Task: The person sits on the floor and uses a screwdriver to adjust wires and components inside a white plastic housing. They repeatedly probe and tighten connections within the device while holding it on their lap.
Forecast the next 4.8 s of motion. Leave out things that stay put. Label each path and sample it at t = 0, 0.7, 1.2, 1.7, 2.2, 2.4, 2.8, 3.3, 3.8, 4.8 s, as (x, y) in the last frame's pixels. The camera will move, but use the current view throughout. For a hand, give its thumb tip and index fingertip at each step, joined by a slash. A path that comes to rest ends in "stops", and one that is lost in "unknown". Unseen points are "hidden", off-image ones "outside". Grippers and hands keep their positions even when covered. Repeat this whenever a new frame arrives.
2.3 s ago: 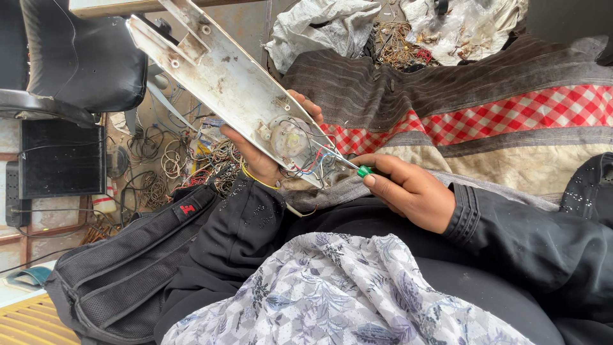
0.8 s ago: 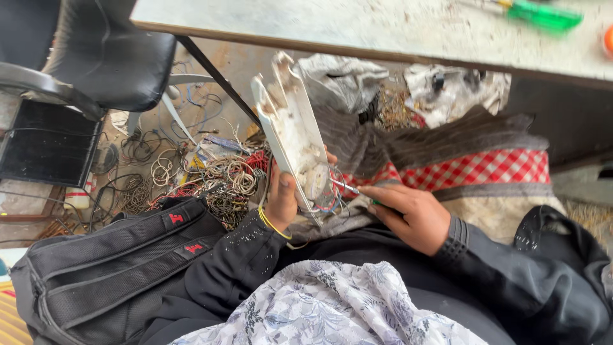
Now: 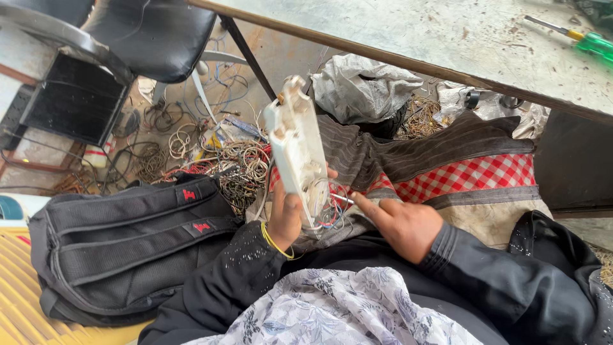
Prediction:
white plastic housing with wires: (301, 153) (293, 149) (294, 149) (293, 149) (294, 150) (294, 150) (294, 149) (294, 149) (295, 148) (313, 139)
small green-handled screwdriver: (362, 203) (395, 193) (386, 212) (385, 222) (386, 222) (387, 222) (389, 220) (390, 220) (388, 220) (394, 221)
left hand: (289, 199)/(324, 164) (279, 186)/(314, 154) (279, 181)/(316, 154) (276, 181)/(317, 156) (278, 180)/(317, 159) (278, 180)/(317, 158) (279, 178)/(316, 155) (277, 179)/(316, 155) (280, 177)/(318, 155) (295, 169)/(335, 150)
right hand: (381, 223)/(356, 191) (394, 199)/(389, 191) (388, 199)/(377, 172) (396, 184)/(382, 185) (400, 180)/(396, 185) (400, 179)/(391, 186) (406, 173)/(393, 189) (408, 174)/(399, 180) (405, 180)/(401, 177) (412, 187)/(393, 199)

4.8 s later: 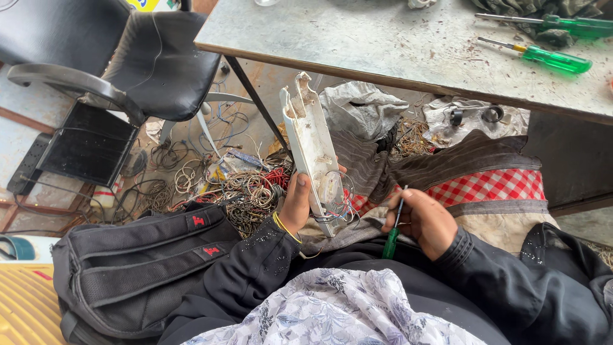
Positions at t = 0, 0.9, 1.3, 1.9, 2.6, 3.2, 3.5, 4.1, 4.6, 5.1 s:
white plastic housing with wires: (314, 151) (355, 141) (357, 139) (314, 148) (276, 168) (265, 167) stops
small green-handled screwdriver: (396, 225) (413, 214) (411, 214) (375, 210) (351, 222) stops
left hand: (299, 178)/(335, 161) (337, 162)/(369, 152) (340, 162)/(368, 152) (294, 175)/(334, 156) (270, 210)/(303, 169) (262, 212)/(301, 172) (261, 210)/(301, 172) (263, 210)/(300, 171) (265, 209)/(299, 171) (267, 213)/(300, 171)
right hand: (409, 192)/(393, 204) (413, 232)/(408, 189) (410, 228)/(400, 209) (382, 220)/(371, 205) (360, 224)/(345, 221) (359, 227)/(342, 225) (358, 228)/(342, 228) (361, 223)/(344, 230) (359, 222)/(343, 218) (359, 219)/(344, 218)

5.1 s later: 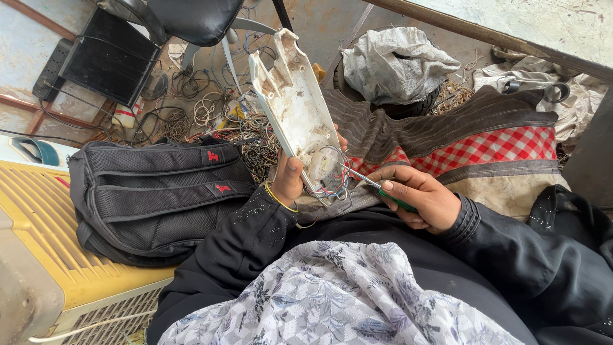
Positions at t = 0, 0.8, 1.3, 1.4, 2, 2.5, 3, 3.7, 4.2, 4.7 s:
white plastic housing with wires: (298, 117) (319, 130) (322, 122) (320, 125) (312, 119) (309, 121) (309, 120) (296, 114) (299, 124) (308, 128)
small green-handled screwdriver: (379, 188) (380, 183) (387, 181) (389, 184) (384, 181) (386, 180) (387, 176) (406, 162) (365, 170) (369, 172)
left hand: (291, 166)/(331, 124) (314, 178)/(340, 142) (317, 171)/(342, 141) (317, 171)/(342, 140) (307, 167)/(335, 136) (305, 169)/(336, 140) (306, 167)/(335, 136) (289, 152)/(324, 122) (281, 169)/(331, 128) (288, 170)/(337, 133)
right hand: (388, 185)/(371, 181) (387, 197)/(372, 178) (387, 192)/(385, 169) (387, 193)/(393, 179) (392, 197)/(379, 169) (389, 192)/(392, 175) (394, 188)/(387, 167) (407, 179)/(409, 162) (353, 172)/(346, 154) (354, 174)/(351, 158)

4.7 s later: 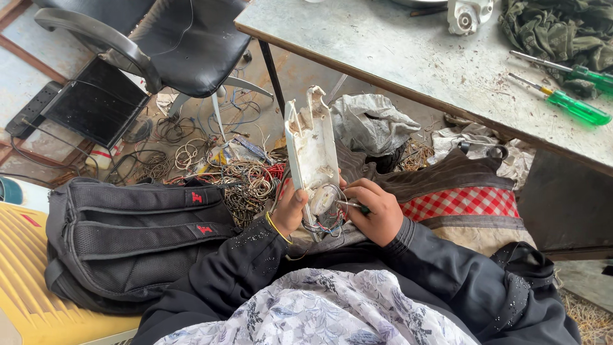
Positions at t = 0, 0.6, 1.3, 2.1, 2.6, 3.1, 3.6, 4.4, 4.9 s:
white plastic housing with wires: (314, 163) (321, 163) (324, 163) (322, 162) (322, 161) (322, 160) (321, 158) (322, 158) (334, 163)
small green-handled screwdriver: (360, 206) (352, 219) (346, 223) (348, 223) (356, 217) (356, 217) (356, 218) (373, 217) (379, 227)
left hand: (298, 196)/(335, 170) (305, 197)/(340, 173) (309, 198)/(342, 174) (309, 195)/(340, 170) (309, 194)/(341, 171) (308, 195)/(340, 171) (307, 193)/(340, 170) (309, 193)/(338, 168) (322, 201)/(348, 180)
right hand: (347, 208)/(345, 193) (343, 213)/(345, 198) (346, 217)/(343, 200) (347, 217)/(344, 200) (346, 212)/(346, 199) (345, 211)/(348, 197) (345, 212)/(349, 200) (363, 201)/(353, 194) (354, 209)/(353, 196)

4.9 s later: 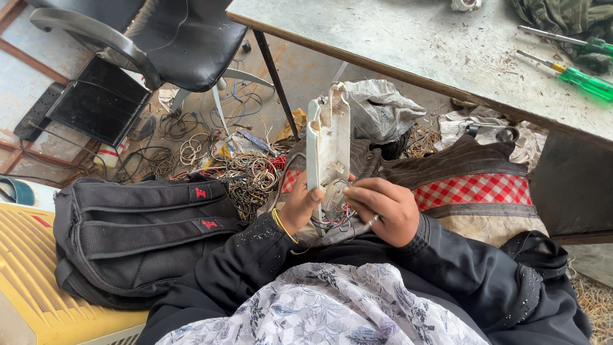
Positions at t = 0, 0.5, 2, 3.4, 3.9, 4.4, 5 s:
white plastic housing with wires: (329, 155) (352, 157) (355, 158) (334, 154) (324, 149) stops
small green-handled screwdriver: (375, 218) (381, 218) (369, 221) (472, 82) (402, 137) (356, 207) (344, 221)
left hand: (316, 195)/(344, 171) (336, 199)/(360, 170) (338, 198)/(360, 168) (323, 188)/(344, 165) (316, 183)/(337, 163) stops
right hand: (349, 202)/(347, 189) (363, 198)/(364, 188) (360, 203)/(360, 190) (467, 82)/(466, 75) (397, 147)/(390, 129) (337, 204)/(337, 191) (333, 213)/(329, 198)

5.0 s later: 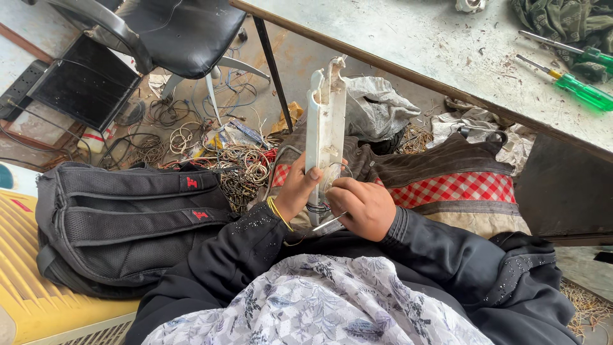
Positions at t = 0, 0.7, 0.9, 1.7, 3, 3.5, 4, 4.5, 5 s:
white plastic housing with wires: (327, 137) (327, 137) (325, 138) (315, 133) (326, 132) (333, 131) (312, 126) (320, 128) (321, 137)
small green-handled screwdriver: (343, 215) (341, 212) (344, 213) (360, 196) (342, 199) (348, 205) (370, 189) (357, 202) (358, 211)
left hand: (316, 172)/(336, 155) (317, 172)/(338, 156) (315, 171)/(337, 156) (307, 162)/(329, 149) (313, 169)/(330, 149) (315, 168)/(340, 154) (293, 153)/(338, 135) (302, 162)/(343, 138) (309, 180)/(344, 148)
right hand: (332, 206)/(329, 191) (328, 203)/(334, 190) (328, 203)/(331, 191) (358, 183)/(355, 168) (335, 200)/(330, 163) (333, 200)/(335, 165) (371, 209)/(357, 188) (356, 212)/(342, 194) (368, 206)/(345, 212)

